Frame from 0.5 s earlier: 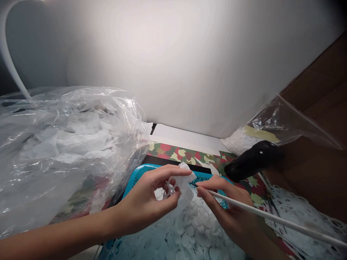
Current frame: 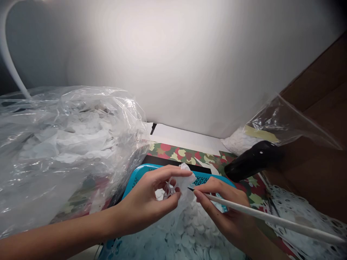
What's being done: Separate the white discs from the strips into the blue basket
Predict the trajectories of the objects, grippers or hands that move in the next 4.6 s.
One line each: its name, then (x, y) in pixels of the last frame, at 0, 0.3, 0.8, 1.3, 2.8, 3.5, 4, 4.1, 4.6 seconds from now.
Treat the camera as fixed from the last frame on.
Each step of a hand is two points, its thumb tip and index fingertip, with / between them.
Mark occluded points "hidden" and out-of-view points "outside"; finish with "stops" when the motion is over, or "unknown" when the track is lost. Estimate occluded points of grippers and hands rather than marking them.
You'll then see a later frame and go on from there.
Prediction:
left hand: (180, 191)/(193, 175) (180, 191)/(193, 176) (181, 196)/(196, 183) (184, 200)/(201, 185) (182, 194)/(198, 177) (184, 192)/(197, 176) (182, 187)/(194, 170) (182, 186)/(194, 170) (185, 191)/(195, 174)
right hand: (199, 195)/(196, 197) (201, 198)/(198, 199) (199, 197)/(196, 199) (199, 199)/(196, 201) (220, 184)/(207, 181) (192, 199)/(199, 198) (194, 196)/(200, 200) (194, 196)/(200, 201) (192, 199)/(200, 204)

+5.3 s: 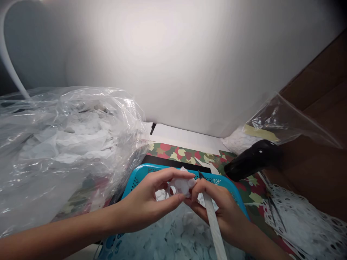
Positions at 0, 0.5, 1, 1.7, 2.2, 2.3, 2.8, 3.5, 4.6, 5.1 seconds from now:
left hand: (188, 195)/(195, 179) (186, 195)/(194, 183) (184, 195)/(195, 186) (184, 200)/(194, 188) (186, 200)/(194, 189) (185, 199)/(193, 189) (186, 199)/(192, 191) (189, 200)/(196, 181) (186, 190)/(187, 166) (184, 182)/(182, 165)
right hand: (192, 201)/(198, 207) (190, 204)/(197, 210) (189, 206)/(195, 211) (190, 210)/(195, 213) (189, 210)/(194, 214) (188, 211)/(193, 214) (188, 213)/(194, 216) (192, 203)/(211, 214) (192, 199)/(210, 202) (200, 187)/(213, 191)

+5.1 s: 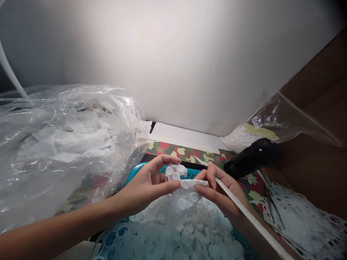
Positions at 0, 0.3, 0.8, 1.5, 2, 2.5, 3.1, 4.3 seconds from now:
left hand: (183, 181)/(181, 164) (186, 185)/(187, 179) (183, 184)/(177, 172) (187, 187)/(187, 193) (179, 175)/(177, 186) (178, 167)/(172, 174) (185, 182)/(183, 164) (181, 184)/(188, 174)
right hand: (199, 186)/(212, 190) (199, 183)/(214, 187) (205, 179)/(219, 185) (195, 198)/(212, 202) (196, 199)/(214, 203) (235, 180)/(206, 175) (197, 187)/(208, 187) (206, 172)/(209, 163)

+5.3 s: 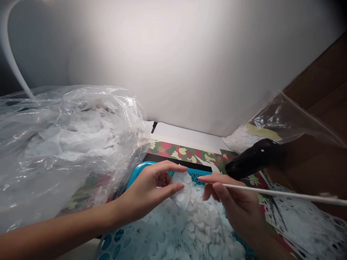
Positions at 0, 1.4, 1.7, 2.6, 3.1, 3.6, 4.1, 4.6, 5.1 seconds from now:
left hand: (184, 185)/(189, 172) (187, 202)/(199, 183) (187, 194)/(196, 173) (187, 197)/(194, 170) (186, 196)/(194, 170) (191, 206)/(199, 180) (187, 201)/(196, 170) (188, 205)/(202, 177) (186, 198)/(195, 168)
right hand: (211, 185)/(200, 180) (199, 196)/(196, 200) (206, 191)/(202, 195) (210, 189)/(207, 191) (206, 189)/(204, 192) (192, 193)/(190, 198) (204, 200)/(196, 195) (188, 198)/(181, 198) (205, 193)/(201, 197)

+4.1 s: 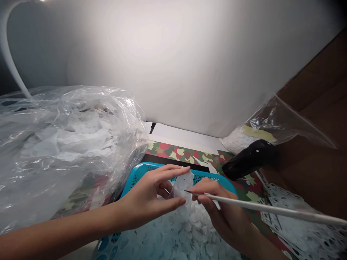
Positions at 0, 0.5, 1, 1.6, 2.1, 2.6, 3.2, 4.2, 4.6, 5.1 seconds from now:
left hand: (184, 201)/(193, 170) (185, 204)/(198, 177) (183, 197)/(192, 168) (184, 200)/(193, 171) (183, 199)/(192, 168) (181, 190)/(196, 174) (182, 197)/(192, 172) (183, 200)/(188, 167) (182, 204)/(192, 173) (182, 201)/(191, 167)
right hand: (200, 199)/(192, 194) (185, 197)/(178, 198) (201, 193)/(197, 196) (192, 195)/(189, 200) (196, 187)/(192, 190) (198, 185)/(193, 186) (201, 193)/(196, 192) (194, 198)/(186, 197) (186, 197)/(181, 201) (199, 195)/(193, 196)

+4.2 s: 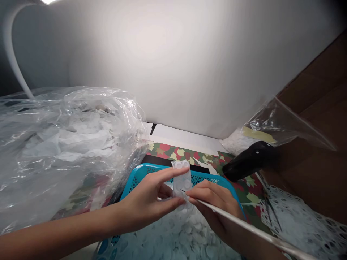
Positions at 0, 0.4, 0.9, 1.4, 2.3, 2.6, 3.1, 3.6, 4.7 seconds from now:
left hand: (184, 200)/(189, 168) (182, 205)/(193, 174) (183, 201)/(191, 168) (182, 201)/(190, 170) (181, 203)/(192, 169) (182, 203)/(192, 170) (182, 208)/(193, 176) (182, 211)/(195, 179) (182, 211)/(194, 176)
right hand: (195, 199)/(187, 197) (187, 198)/(182, 201) (199, 196)/(194, 196) (192, 197)/(187, 199) (196, 192)/(191, 194) (195, 192)/(190, 194) (194, 194)/(190, 196) (193, 194)/(189, 197) (197, 192)/(191, 195)

